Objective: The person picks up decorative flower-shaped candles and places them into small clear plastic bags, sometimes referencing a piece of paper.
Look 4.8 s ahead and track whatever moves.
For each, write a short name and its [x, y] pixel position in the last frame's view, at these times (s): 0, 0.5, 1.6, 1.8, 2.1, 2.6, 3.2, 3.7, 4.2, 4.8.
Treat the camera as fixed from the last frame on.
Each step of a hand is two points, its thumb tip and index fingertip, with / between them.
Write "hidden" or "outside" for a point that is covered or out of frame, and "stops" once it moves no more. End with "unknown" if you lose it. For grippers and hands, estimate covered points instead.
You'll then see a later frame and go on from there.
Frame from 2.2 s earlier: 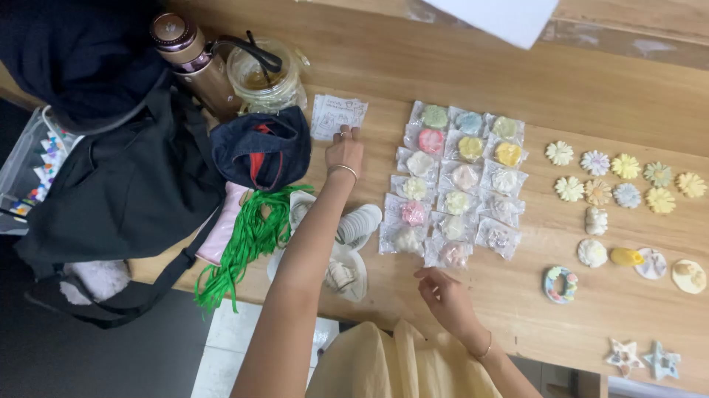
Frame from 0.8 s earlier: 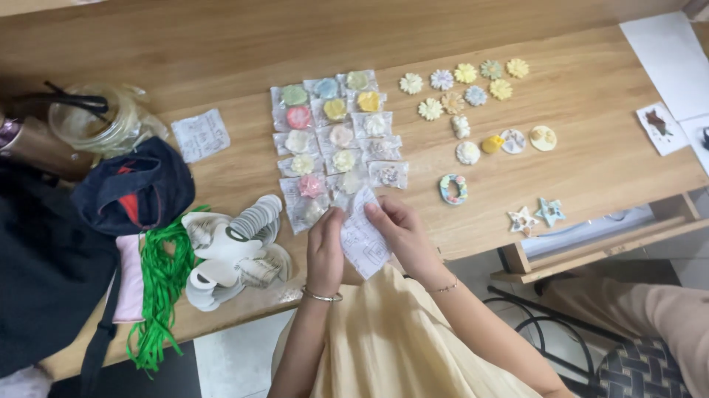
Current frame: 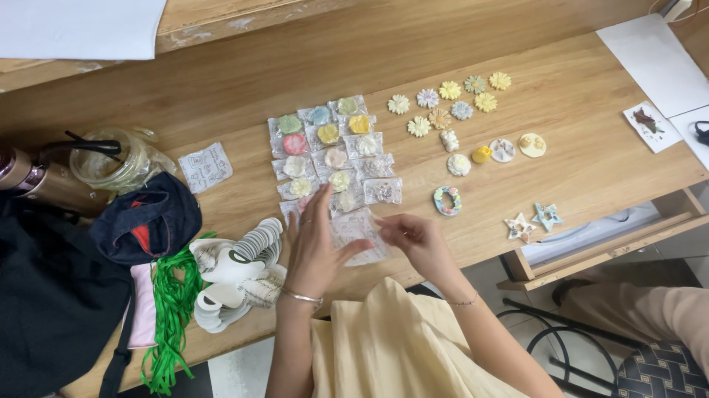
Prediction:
small clear printed plastic bag: [357, 235] [369, 261] hidden hidden [382, 253] [397, 279] [347, 262] [310, 248] [305, 231] [343, 227]
small white figurine candle: [449, 139] [449, 139] [449, 139] [449, 139] [449, 139] [449, 139] [449, 139] [449, 139] [441, 132] [402, 170]
left hand: [365, 231]/[321, 183] [363, 221]/[359, 223] [380, 226]/[385, 224] [389, 234]/[392, 228] [391, 267]/[387, 227] [396, 326]/[410, 248] [357, 281]/[351, 241] [324, 265]/[299, 232] [318, 241]/[294, 213] [354, 241]/[323, 197]
right hand: [387, 232]/[381, 223] [375, 242]/[383, 221] [376, 262]/[374, 242] [375, 279]/[378, 264] [385, 282]/[379, 266] [398, 313]/[387, 313] [444, 212]/[432, 209] [447, 136]/[458, 126] [438, 141]/[451, 132] [407, 180]/[401, 174]

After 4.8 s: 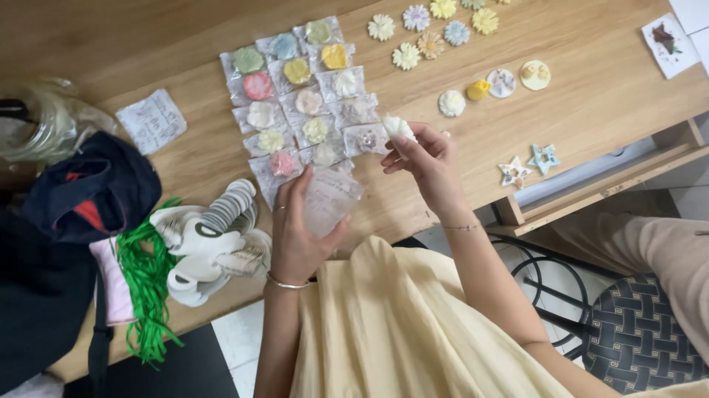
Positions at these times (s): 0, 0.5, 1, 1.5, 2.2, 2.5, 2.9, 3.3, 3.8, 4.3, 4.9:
small clear printed plastic bag: [330, 200] [333, 213] [357, 221] [355, 216] [360, 213] [355, 208] [363, 215] [355, 211] [326, 184] [345, 189] [360, 213]
small white figurine candle: [398, 129] [360, 209] [356, 217] [356, 220] [354, 210] [351, 217] [343, 217] [324, 213] [307, 208] [311, 213] [339, 249]
left hand: [344, 215]/[304, 166] [347, 238]/[312, 175] [353, 254]/[347, 185] [379, 244]/[343, 175] [343, 213]/[344, 195] [341, 202]/[342, 192] [355, 214]/[348, 193] [352, 207]/[341, 191] [290, 195]/[308, 183] [342, 207]/[325, 184] [350, 213]/[352, 199]
right hand: [402, 140]/[395, 131] [375, 204]/[362, 177] [374, 218]/[367, 196] [364, 223]/[370, 203] [362, 224]/[377, 196] [379, 224]/[371, 196] [373, 227]/[369, 205] [363, 231]/[353, 203] [385, 205]/[368, 183] [351, 227]/[346, 211] [374, 215]/[388, 198]

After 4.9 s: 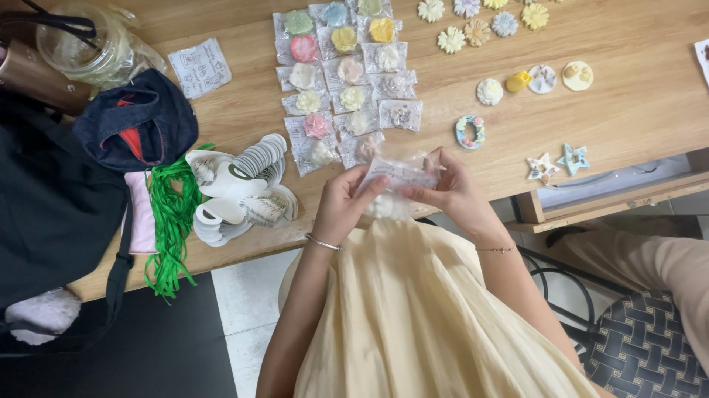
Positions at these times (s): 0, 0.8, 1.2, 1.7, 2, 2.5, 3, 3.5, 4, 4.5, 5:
small clear printed plastic bag: [395, 186] [389, 179] [395, 179] [406, 182] [406, 173] [395, 173] [399, 178] [403, 183] [396, 187] [400, 162] [405, 145]
small white figurine candle: [381, 206] [386, 194] [388, 194] [403, 200] [405, 188] [395, 186] [400, 189] [403, 188] [397, 186] [400, 165] [406, 145]
left hand: [386, 184]/[389, 172] [371, 166]/[372, 173] [401, 208]/[370, 142] [413, 219]/[383, 134] [408, 208]/[402, 157] [397, 202]/[387, 159] [397, 204]/[404, 166] [396, 202]/[403, 163] [406, 202]/[394, 176] [390, 189]/[351, 155] [357, 196]/[346, 179]
right hand: [408, 189]/[424, 174] [423, 164]/[421, 168] [430, 160]/[428, 165] [439, 157]/[436, 162] [433, 161]/[419, 160] [426, 161]/[417, 160] [424, 166]/[411, 166] [423, 171]/[422, 165] [423, 164]/[406, 166] [422, 170]/[412, 164] [417, 147]/[417, 140]

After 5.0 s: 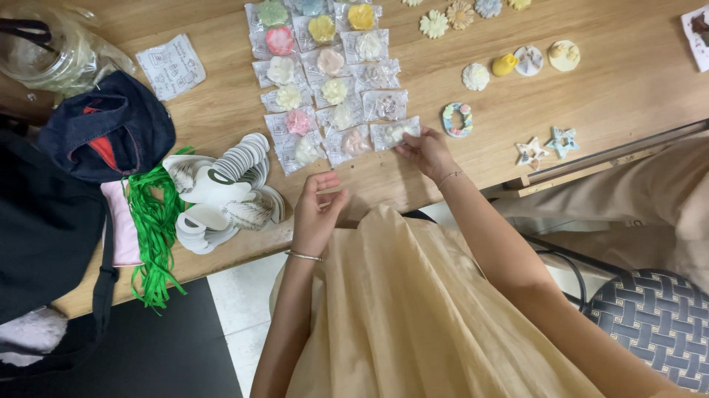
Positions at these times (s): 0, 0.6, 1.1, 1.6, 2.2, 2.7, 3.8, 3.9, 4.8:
small clear printed plastic bag: [171, 66] [171, 66] [171, 66] [171, 66] [183, 68] [230, 108] [363, 187] [367, 192] [378, 205]
left hand: [346, 192]/[334, 174] [347, 197]/[342, 185] [321, 184]/[316, 175] [219, 107]/[201, 98] [196, 86]/[200, 90] [210, 97]/[220, 111] [368, 191]/[338, 143] [374, 187]/[354, 155] [363, 180]/[361, 179]
right hand: [407, 135]/[407, 128] [393, 132]/[406, 131] [403, 152]/[405, 150] [374, 167]/[371, 165] [372, 168]/[368, 165] [335, 149]/[337, 130] [382, 173]/[378, 171] [375, 179]/[375, 174] [364, 212]/[372, 196]

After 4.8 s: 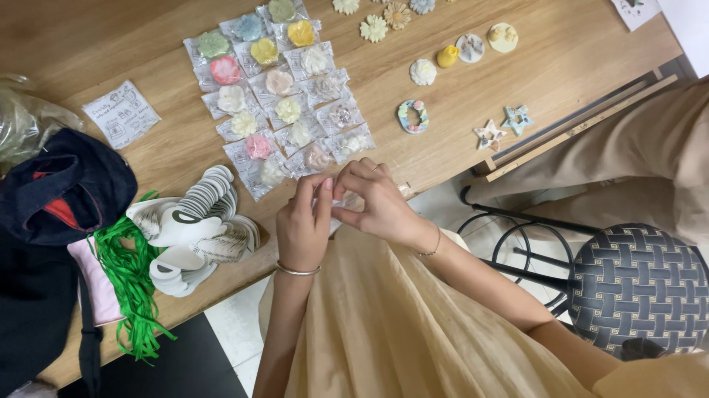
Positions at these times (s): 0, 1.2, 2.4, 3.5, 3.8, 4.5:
small clear printed plastic bag: [341, 208] [342, 231] [337, 184] [332, 182] [328, 184] [328, 173]
round white flower candle: [422, 72] [422, 72] [415, 66] [341, 164] [331, 181] [329, 168]
left hand: [326, 184]/[325, 183] [355, 265]/[345, 180] [359, 217]/[325, 165] [346, 200]/[312, 148] [336, 207]/[308, 147] [299, 178]/[314, 171]
right hand: [334, 216]/[339, 198] [353, 253]/[338, 247] [405, 77]/[425, 53] [355, 179]/[335, 146] [353, 183]/[328, 146] [350, 165]/[345, 134]

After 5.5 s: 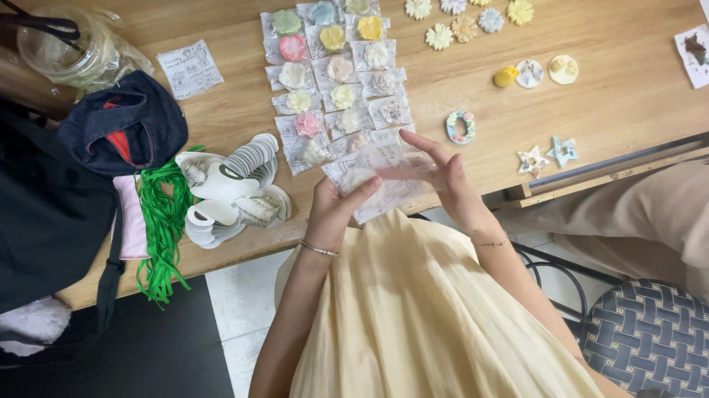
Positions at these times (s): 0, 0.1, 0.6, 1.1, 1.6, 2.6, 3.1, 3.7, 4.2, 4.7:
small clear printed plastic bag: [374, 177] [378, 176] [406, 190] [396, 189] [388, 193] [392, 188] [394, 189] [357, 176] [251, 77] [260, 51]
round white flower candle: [359, 180] [358, 181] [401, 205] [394, 201] [387, 201] [393, 200] [395, 196] [363, 175] [259, 75] [260, 53]
left hand: [375, 182]/[372, 164] [376, 180]/[372, 158] [395, 193]/[399, 184] [377, 180]/[379, 192] [365, 182]/[371, 187] [398, 215]/[393, 183] [397, 212]/[381, 170] [368, 194]/[349, 172] [254, 76]/[243, 75] [251, 40]/[228, 32]
right hand: [456, 157]/[401, 133] [427, 174]/[416, 128] [428, 162]/[436, 135] [420, 181]/[416, 161] [413, 181]/[412, 177] [419, 162]/[408, 164] [416, 164]/[406, 166] [416, 170]/[412, 165] [414, 177]/[409, 174] [422, 183]/[416, 180]

